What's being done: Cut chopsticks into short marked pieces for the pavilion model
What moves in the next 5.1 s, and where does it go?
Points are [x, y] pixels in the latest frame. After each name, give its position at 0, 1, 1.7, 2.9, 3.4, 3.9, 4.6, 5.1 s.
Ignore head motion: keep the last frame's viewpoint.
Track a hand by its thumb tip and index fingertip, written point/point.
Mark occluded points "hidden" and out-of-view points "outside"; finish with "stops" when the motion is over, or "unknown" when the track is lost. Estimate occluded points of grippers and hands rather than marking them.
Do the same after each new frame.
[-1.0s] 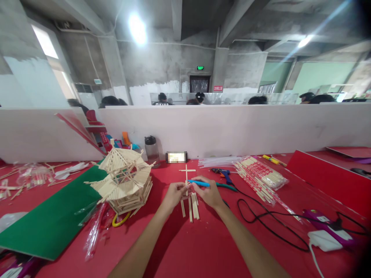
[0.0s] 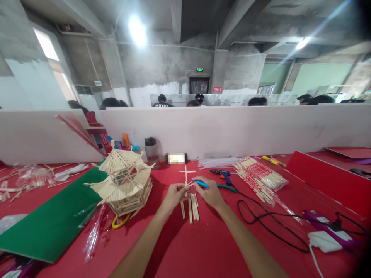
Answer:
blue marker pen: [201, 184] [206, 205] [205, 201] [200, 179] [200, 177] [202, 187] [196, 192] [193, 192]
wooden chopstick: [186, 178] [192, 184] [171, 181] [169, 190] [168, 194] hidden hidden hidden
left hand: [191, 186]/[190, 190] [195, 193]/[195, 197] [169, 190]/[168, 192] [166, 199]/[163, 196] [167, 190]/[165, 190] [188, 189]/[192, 186] [188, 190]/[193, 188] [188, 192]/[191, 192]
right hand: [197, 184]/[193, 181] [191, 190]/[189, 193] [201, 193]/[201, 185] [201, 181]/[200, 178] [198, 180]/[198, 179] [193, 189]/[193, 188] [197, 193]/[191, 186] [196, 195]/[190, 191]

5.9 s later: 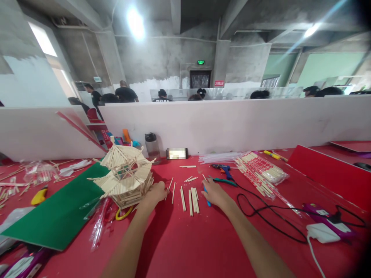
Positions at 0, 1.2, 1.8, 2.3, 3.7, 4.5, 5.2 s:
wooden chopstick: [169, 188] [193, 180] [195, 178] [194, 182] [197, 181] [195, 177] [191, 174]
left hand: [167, 191]/[163, 191] [188, 189]/[188, 191] [194, 187]/[192, 190] [195, 190]/[192, 193] [198, 192]/[194, 193] [199, 187]/[197, 190] [195, 182]/[194, 186]
right hand: [203, 189]/[202, 182] [192, 182]/[190, 183] [194, 180]/[193, 179] [193, 182]/[192, 182] [194, 185]/[193, 181] [196, 180]/[195, 179] [208, 172]/[206, 171]

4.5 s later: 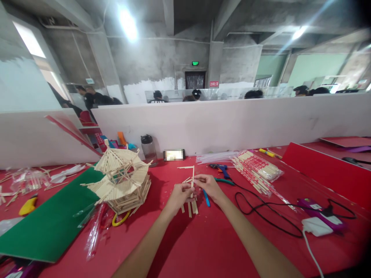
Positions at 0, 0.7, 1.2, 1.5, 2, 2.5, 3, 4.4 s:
green-handled cutting pliers: [221, 181] [221, 181] [216, 183] [214, 182] [213, 175] [199, 186] [199, 188] [192, 189]
wooden chopstick: [193, 178] [189, 175] [187, 174] [186, 174] [186, 174] [187, 173] [189, 175] [189, 177]
left hand: [197, 188]/[195, 191] [193, 184]/[192, 187] [191, 183]/[190, 185] [191, 182]/[190, 185] [191, 182]/[189, 186] [191, 182]/[190, 186] [192, 184]/[191, 188] [191, 186]/[191, 191]
right hand: [194, 181]/[193, 181] [205, 172]/[203, 171] [211, 190]/[214, 179] [213, 187]/[217, 181] [212, 176]/[211, 176] [204, 183]/[202, 187] [203, 187]/[200, 188] [201, 194]/[197, 187]

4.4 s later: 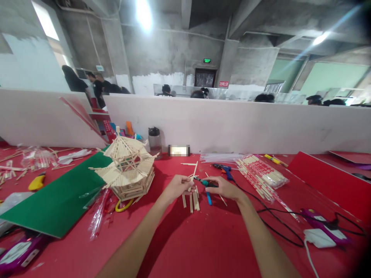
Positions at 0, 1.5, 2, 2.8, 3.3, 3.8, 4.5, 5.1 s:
green-handled cutting pliers: [206, 183] [204, 182] [202, 184] [202, 185] [201, 185] [199, 184] [197, 182] [195, 182]
wooden chopstick: [194, 173] [192, 175] [191, 174] [191, 175] [190, 176] [188, 173] [186, 174] [188, 170]
left hand: [196, 182]/[195, 187] [172, 183]/[172, 181] [193, 185]/[196, 172] [194, 186]/[197, 174] [194, 186]/[197, 175] [190, 185]/[194, 175] [187, 172]/[189, 170] [188, 171]/[189, 179]
right hand: [205, 191]/[201, 184] [204, 188]/[199, 182] [201, 191]/[196, 184] [201, 191]/[195, 184] [201, 192]/[195, 184] [197, 189]/[193, 184] [195, 187]/[190, 180] [192, 187]/[192, 181]

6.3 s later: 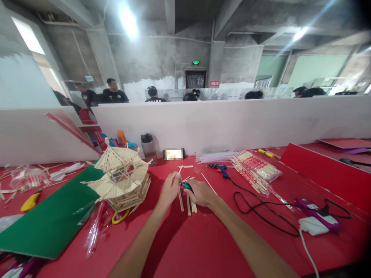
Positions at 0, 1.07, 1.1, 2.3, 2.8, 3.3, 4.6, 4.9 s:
green-handled cutting pliers: [187, 186] [202, 175] [204, 175] [217, 184] stops
wooden chopstick: [179, 174] [168, 171] [169, 171] [185, 176] [181, 174] [164, 185] stops
short chopstick piece: hidden hidden hidden hidden [186, 185] [193, 181] [187, 180] [187, 180]
left hand: [179, 174]/[180, 182] [170, 171]/[171, 175] [171, 171]/[171, 176] [186, 178]/[185, 186] [179, 177]/[181, 182] [162, 186]/[163, 187] [186, 183]/[186, 185] [185, 184]/[185, 186]
right hand: [185, 190]/[186, 187] [201, 179]/[204, 177] [203, 178]/[207, 176] [188, 190]/[184, 189] [186, 185]/[185, 186] [194, 178]/[193, 175] [188, 186]/[187, 185] [188, 187]/[186, 186]

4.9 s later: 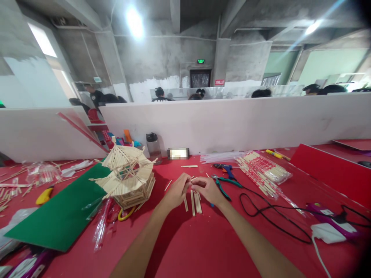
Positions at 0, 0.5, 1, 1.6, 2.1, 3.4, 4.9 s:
left hand: [190, 183]/[190, 186] [188, 179]/[189, 181] [189, 183]/[190, 183] [187, 183]/[189, 183] [189, 184]/[190, 186] [189, 183]/[190, 185] [170, 191]/[167, 192]
right hand: [193, 186]/[191, 185] [193, 184]/[193, 182] [192, 185]/[191, 184] [192, 185]/[191, 185] [192, 187]/[191, 186] [194, 185]/[191, 185] [196, 180]/[196, 179]

